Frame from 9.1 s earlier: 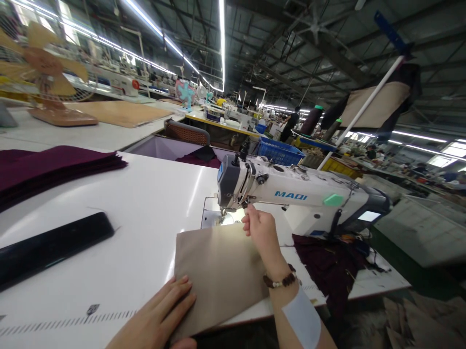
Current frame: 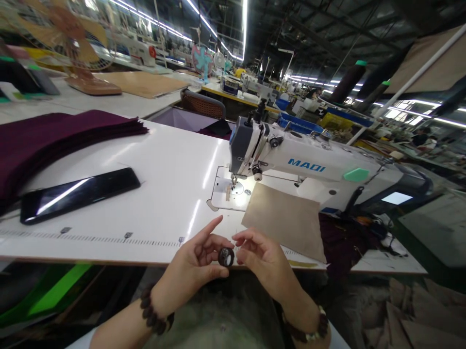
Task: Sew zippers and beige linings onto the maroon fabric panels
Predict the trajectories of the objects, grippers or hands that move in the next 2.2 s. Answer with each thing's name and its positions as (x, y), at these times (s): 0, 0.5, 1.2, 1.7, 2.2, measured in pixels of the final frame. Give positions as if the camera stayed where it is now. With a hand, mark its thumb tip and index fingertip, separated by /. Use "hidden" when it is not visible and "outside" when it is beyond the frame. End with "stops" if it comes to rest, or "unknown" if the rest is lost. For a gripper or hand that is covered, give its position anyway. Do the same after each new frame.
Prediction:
metal bobbin case: (226, 257) (224, 262) (215, 274) (214, 282) (210, 285)
left hand: (228, 271)/(223, 217) (225, 279)/(223, 224) (214, 276)/(223, 262) (209, 284)/(223, 271) (207, 296)/(218, 275)
right hand: (238, 251)/(234, 244) (234, 247)/(236, 255) (244, 229)/(246, 238) (255, 219)/(256, 226) (257, 218)/(258, 225)

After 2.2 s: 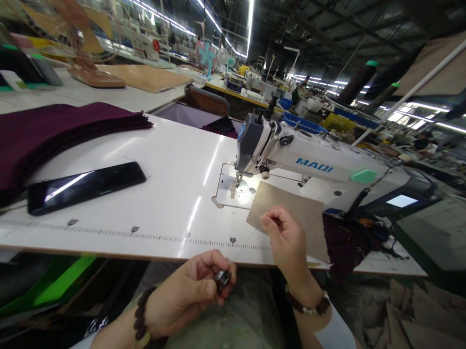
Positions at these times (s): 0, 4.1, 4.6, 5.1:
beige lining piece: (293, 215) (293, 215) (288, 213) (259, 220)

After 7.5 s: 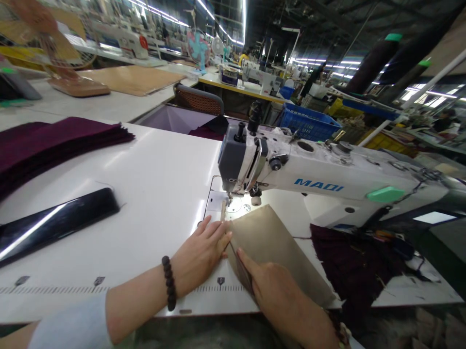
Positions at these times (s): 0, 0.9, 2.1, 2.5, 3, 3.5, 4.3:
beige lining piece: (273, 250) (267, 268) (255, 254) (255, 241) stops
left hand: (225, 250)/(232, 234) (226, 241)/(236, 230) (218, 343)/(234, 331) (213, 344)/(224, 344) (221, 316)/(229, 314) (217, 312)/(228, 313) (214, 311)/(225, 315)
right hand: (260, 275)/(240, 251) (238, 258)/(232, 233) (232, 232)/(229, 211) (237, 268)/(223, 254) (235, 319)/(225, 301) (238, 320)/(224, 300) (241, 311)/(232, 303)

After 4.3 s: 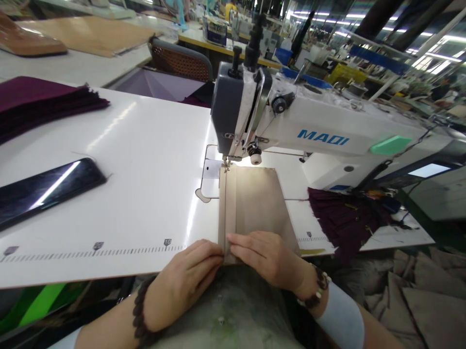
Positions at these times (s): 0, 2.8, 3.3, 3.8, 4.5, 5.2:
beige lining piece: (253, 208) hidden hidden (256, 216) stops
maroon zipper: hidden hidden hidden (306, 184) (227, 220) (229, 217)
right hand: (244, 260)/(234, 255) (385, 239)/(369, 224) (357, 214)/(344, 213) (312, 206)/(302, 201) (235, 223)/(220, 226) (234, 201)/(223, 188)

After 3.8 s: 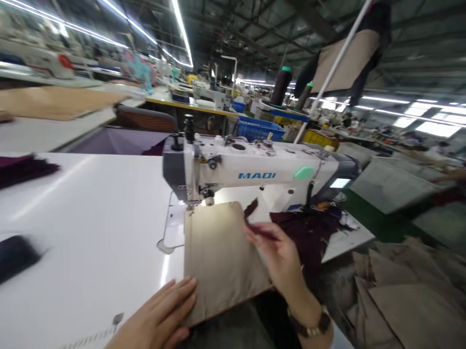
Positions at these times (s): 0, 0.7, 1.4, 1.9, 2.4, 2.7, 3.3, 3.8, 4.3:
beige lining piece: (221, 257) (208, 262) (209, 261) (209, 261) (216, 260) (215, 257) (219, 247) (219, 251) (212, 248)
maroon zipper: (253, 215) (187, 272) (190, 267) (187, 275) (192, 275) (190, 274) (197, 264) (197, 264) (194, 262)
left hand: (180, 332)/(197, 301) (186, 333)/(190, 310) (183, 346)/(188, 320) outside/(180, 348) unknown
right hand: (260, 234)/(253, 231) (197, 272)/(181, 281) (197, 246)/(186, 235) (199, 254)/(190, 237) (201, 254)/(190, 236) (199, 255)/(189, 236) (201, 247)/(190, 229) (199, 243)/(190, 225) (198, 244)/(191, 225)

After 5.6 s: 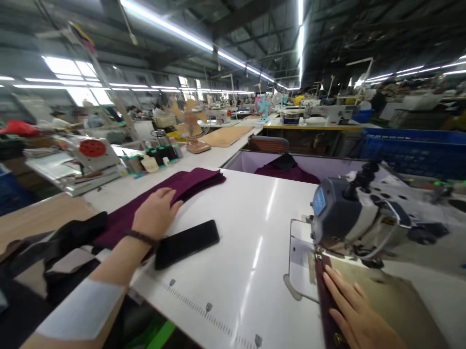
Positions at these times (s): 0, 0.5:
left hand: (186, 208)/(180, 201) (166, 204)/(161, 202)

